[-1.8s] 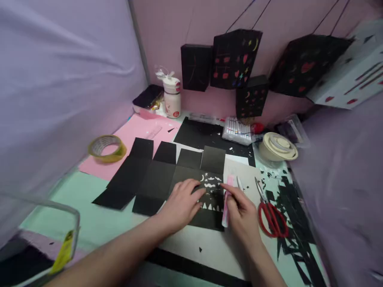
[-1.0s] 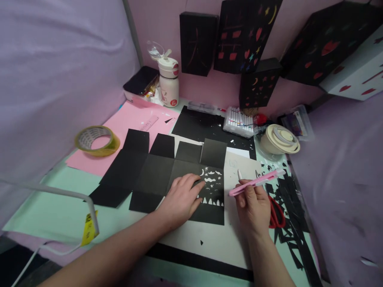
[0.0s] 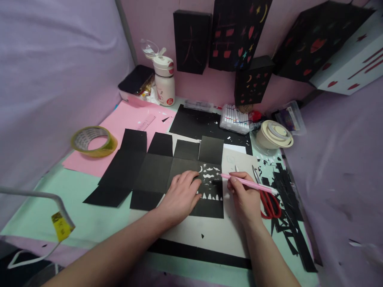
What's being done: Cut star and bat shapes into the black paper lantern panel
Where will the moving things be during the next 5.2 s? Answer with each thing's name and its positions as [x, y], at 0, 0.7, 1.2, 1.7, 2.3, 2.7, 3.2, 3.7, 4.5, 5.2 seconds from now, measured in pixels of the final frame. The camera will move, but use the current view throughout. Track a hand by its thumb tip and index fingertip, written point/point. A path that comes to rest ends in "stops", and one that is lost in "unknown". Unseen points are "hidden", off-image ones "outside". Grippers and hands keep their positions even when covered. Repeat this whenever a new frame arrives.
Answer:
pink craft knife: [250, 184] [243, 185] [239, 186] [232, 187] [229, 192] [227, 192] [228, 193] [238, 186] [230, 189] [230, 188]
right hand: [231, 177]/[230, 177] [224, 179]/[226, 178] [219, 180]/[220, 182] [215, 180]/[216, 184] [213, 181]/[214, 185] [211, 181]/[212, 185] [212, 183]/[212, 188] [219, 179]/[220, 176] [213, 182]/[216, 186] [213, 181]/[216, 186]

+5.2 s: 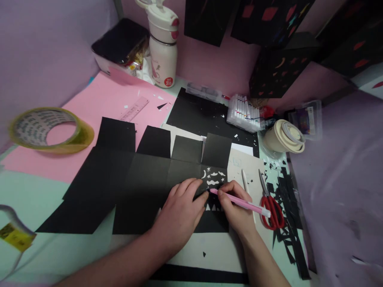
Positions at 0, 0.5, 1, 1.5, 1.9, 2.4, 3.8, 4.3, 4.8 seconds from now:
pink craft knife: [240, 202] [242, 202] [246, 210] [239, 211] [238, 209] [239, 207] [235, 218] stops
right hand: [219, 191]/[222, 196] [221, 191]/[225, 197] [223, 195]/[222, 194] [216, 197]/[217, 198] [214, 196]/[215, 198] [215, 195]/[215, 196] [214, 195]/[215, 200] stops

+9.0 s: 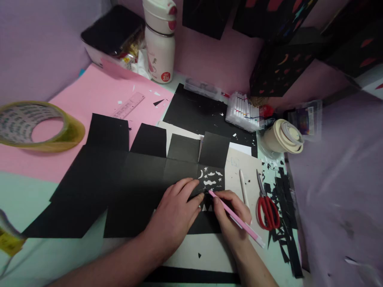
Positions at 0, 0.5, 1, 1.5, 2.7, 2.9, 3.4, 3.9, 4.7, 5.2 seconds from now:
pink craft knife: [237, 218] [233, 219] [233, 218] [234, 219] [232, 218] [230, 223] [232, 220] [233, 221] [242, 211] [241, 210]
black paper lantern template: [147, 179] [147, 179] [147, 179] [147, 179] [147, 179] [147, 179] [147, 179] [147, 179] [147, 179] [155, 169]
left hand: [197, 205]/[204, 197] [197, 204]/[204, 196] [197, 204]/[204, 197] [197, 204]/[204, 197] [198, 203]/[204, 197] [198, 204]/[204, 197] [198, 205]/[204, 197] [198, 204]/[204, 197] [200, 210]/[207, 191] [210, 162]/[207, 147]
right hand: [217, 200]/[214, 198] [213, 202]/[212, 200] [213, 200]/[212, 200] [214, 200]/[213, 202] [212, 196]/[212, 196] [211, 199]/[209, 198] [213, 197]/[211, 198] [213, 197]/[212, 201] [221, 193]/[220, 192] [223, 195]/[220, 195]

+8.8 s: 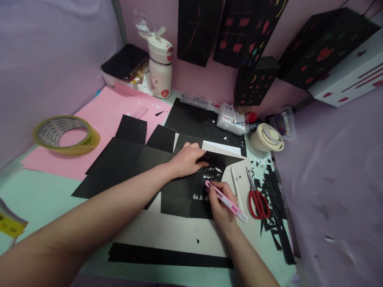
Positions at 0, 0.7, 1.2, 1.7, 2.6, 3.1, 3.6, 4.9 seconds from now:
pink craft knife: [226, 201] [225, 203] [224, 201] [224, 201] [223, 201] [223, 202] [243, 201] hidden
left hand: [207, 164]/[207, 164] [207, 164]/[206, 163] [207, 164]/[208, 162] [207, 163]/[208, 163] [207, 164]/[207, 164] [207, 164]/[206, 163] [207, 162]/[208, 161] [207, 157]/[203, 157]
right hand: [212, 187]/[209, 186] [210, 188]/[208, 186] [211, 187]/[208, 184] [210, 188]/[208, 184] [209, 189]/[206, 186] [209, 189]/[206, 186] [234, 185]/[236, 178] unknown

